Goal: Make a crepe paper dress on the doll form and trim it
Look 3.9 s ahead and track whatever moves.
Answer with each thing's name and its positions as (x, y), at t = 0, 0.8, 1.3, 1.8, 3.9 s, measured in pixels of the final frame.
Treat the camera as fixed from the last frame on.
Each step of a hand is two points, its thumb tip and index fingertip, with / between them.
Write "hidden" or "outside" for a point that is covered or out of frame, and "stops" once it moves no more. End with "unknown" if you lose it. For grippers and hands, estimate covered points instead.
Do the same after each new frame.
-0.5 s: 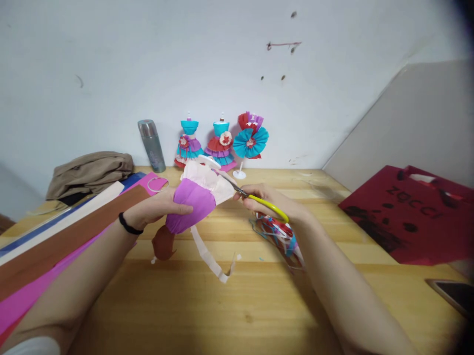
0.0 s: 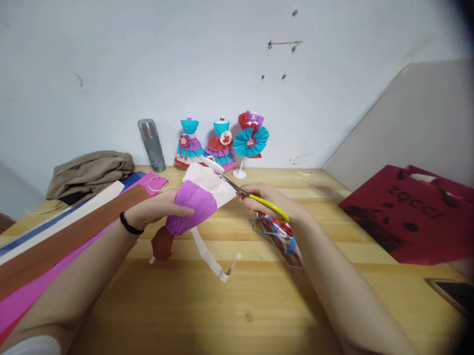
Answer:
doll form with purple and cream paper dress: (191, 204) (191, 206) (193, 210) (201, 225) (177, 188)
yellow-handled scissors: (253, 198) (254, 199) (258, 194) (261, 192) (236, 226)
long cream crepe paper strip: (210, 259) (210, 259) (210, 259) (210, 259) (228, 200)
short cream crepe paper trimming: (211, 164) (212, 166) (218, 173) (228, 186) hidden
right hand: (237, 201)/(241, 207) (236, 206)/(239, 206) (238, 201)/(242, 201) (240, 197)/(244, 198) (226, 230)/(230, 226)

